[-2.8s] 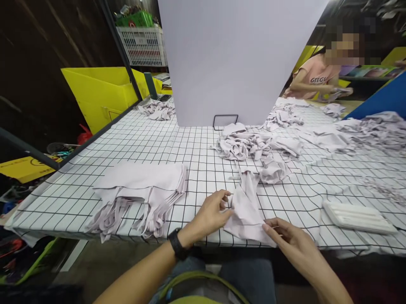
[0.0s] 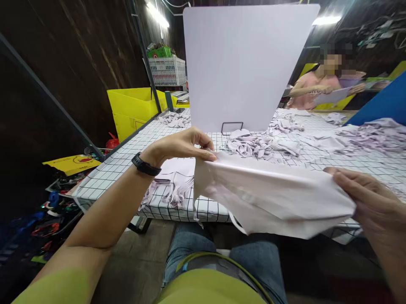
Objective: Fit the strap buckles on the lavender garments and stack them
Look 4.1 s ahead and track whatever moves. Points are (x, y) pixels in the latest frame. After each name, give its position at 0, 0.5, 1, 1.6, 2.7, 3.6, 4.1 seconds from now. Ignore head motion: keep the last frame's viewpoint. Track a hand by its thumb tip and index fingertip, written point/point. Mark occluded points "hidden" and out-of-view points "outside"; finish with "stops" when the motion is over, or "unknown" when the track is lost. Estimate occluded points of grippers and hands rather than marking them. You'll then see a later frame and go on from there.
lavender strappy garment: (273, 197) (251, 194) (264, 220) (244, 194) (237, 194) (242, 188) (240, 185)
left hand: (218, 160)/(210, 161) (216, 165)/(212, 168) (210, 181)/(214, 184) (242, 187)/(253, 186) (274, 212)/(280, 207) (273, 216)/(271, 213) (251, 202)/(254, 202)
right hand: (335, 172)/(326, 186) (308, 218)/(308, 215) (309, 206)/(309, 203) (280, 207)/(283, 220) outside (268, 221)/(267, 237) (267, 208)/(266, 218)

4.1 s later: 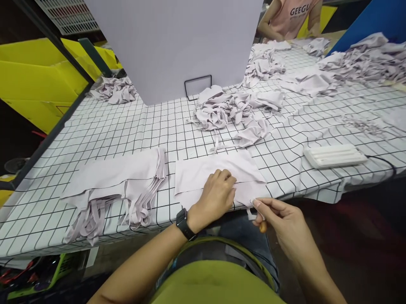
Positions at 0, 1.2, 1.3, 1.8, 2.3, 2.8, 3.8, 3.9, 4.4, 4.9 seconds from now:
lavender strappy garment: (217, 171) (212, 173) (212, 173) (215, 173) (222, 179) (220, 181) (216, 184) stops
left hand: (233, 189)/(236, 187) (238, 182)/(236, 189) (240, 182)/(236, 189) (240, 184)/(237, 190) (199, 193)/(204, 191) (201, 202)/(204, 199) (201, 216)/(203, 205) stops
right hand: (251, 201)/(251, 208) (243, 176)/(247, 184) (243, 176)/(247, 184) (238, 178)/(247, 191) (205, 227)/(205, 221) (219, 252)/(214, 246) (209, 257)/(211, 269) (208, 239)/(208, 238) (197, 244)/(204, 255) outside/(248, 278)

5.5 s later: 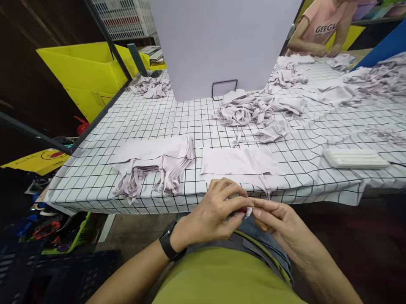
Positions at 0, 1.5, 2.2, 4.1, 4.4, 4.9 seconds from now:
lavender strappy garment: (241, 165) (242, 157) (242, 157) (113, 177) (147, 156) (151, 149)
left hand: (245, 211)/(252, 213) (229, 170)/(229, 173) (229, 171)/(227, 177) (44, 162)/(50, 163) (113, 146)/(116, 142) (121, 138)/(124, 138)
right hand: (251, 208)/(241, 200) (232, 163)/(235, 172) (227, 165)/(236, 176) unknown

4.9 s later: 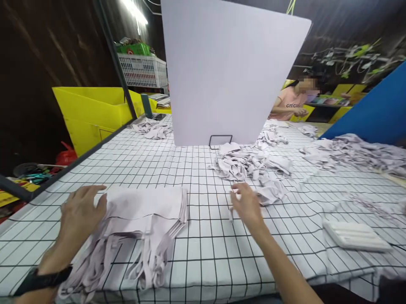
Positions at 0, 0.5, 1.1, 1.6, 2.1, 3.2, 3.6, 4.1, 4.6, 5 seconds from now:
lavender strappy garment: (270, 191) (264, 225) (254, 240) (280, 243) (250, 249) (256, 229) (233, 214) (237, 224) (261, 209) (238, 236)
left hand: (106, 192)/(109, 191) (241, 230)/(232, 244) (249, 216)/(245, 225) (269, 214)/(251, 196) (222, 211)/(220, 203) (204, 200)/(209, 205) (193, 190)/(199, 192) (214, 200)/(222, 201) (191, 194)/(200, 189) (193, 227)/(197, 222)
right hand: (228, 191)/(226, 189) (257, 250)/(249, 248) (255, 222)/(252, 218) (285, 207)/(274, 206) (262, 214)/(260, 212) (282, 203)/(283, 206) (293, 214)/(296, 212) (238, 204)/(230, 201) (308, 186)/(300, 175) (278, 247)/(270, 238)

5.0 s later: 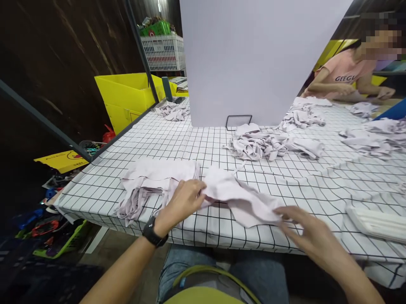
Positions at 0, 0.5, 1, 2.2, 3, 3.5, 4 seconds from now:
lavender strappy garment: (240, 198) (238, 200) (246, 199) (254, 193) hidden (257, 205) (261, 207)
left hand: (203, 190)/(206, 187) (222, 179)/(222, 180) (225, 180)/(222, 180) (209, 175)/(207, 174) outside (224, 182)/(225, 181) (265, 205)/(262, 202)
right hand: (281, 216)/(275, 209) (256, 194)/(253, 191) (269, 184)/(267, 190) (311, 211)/(302, 207) unknown

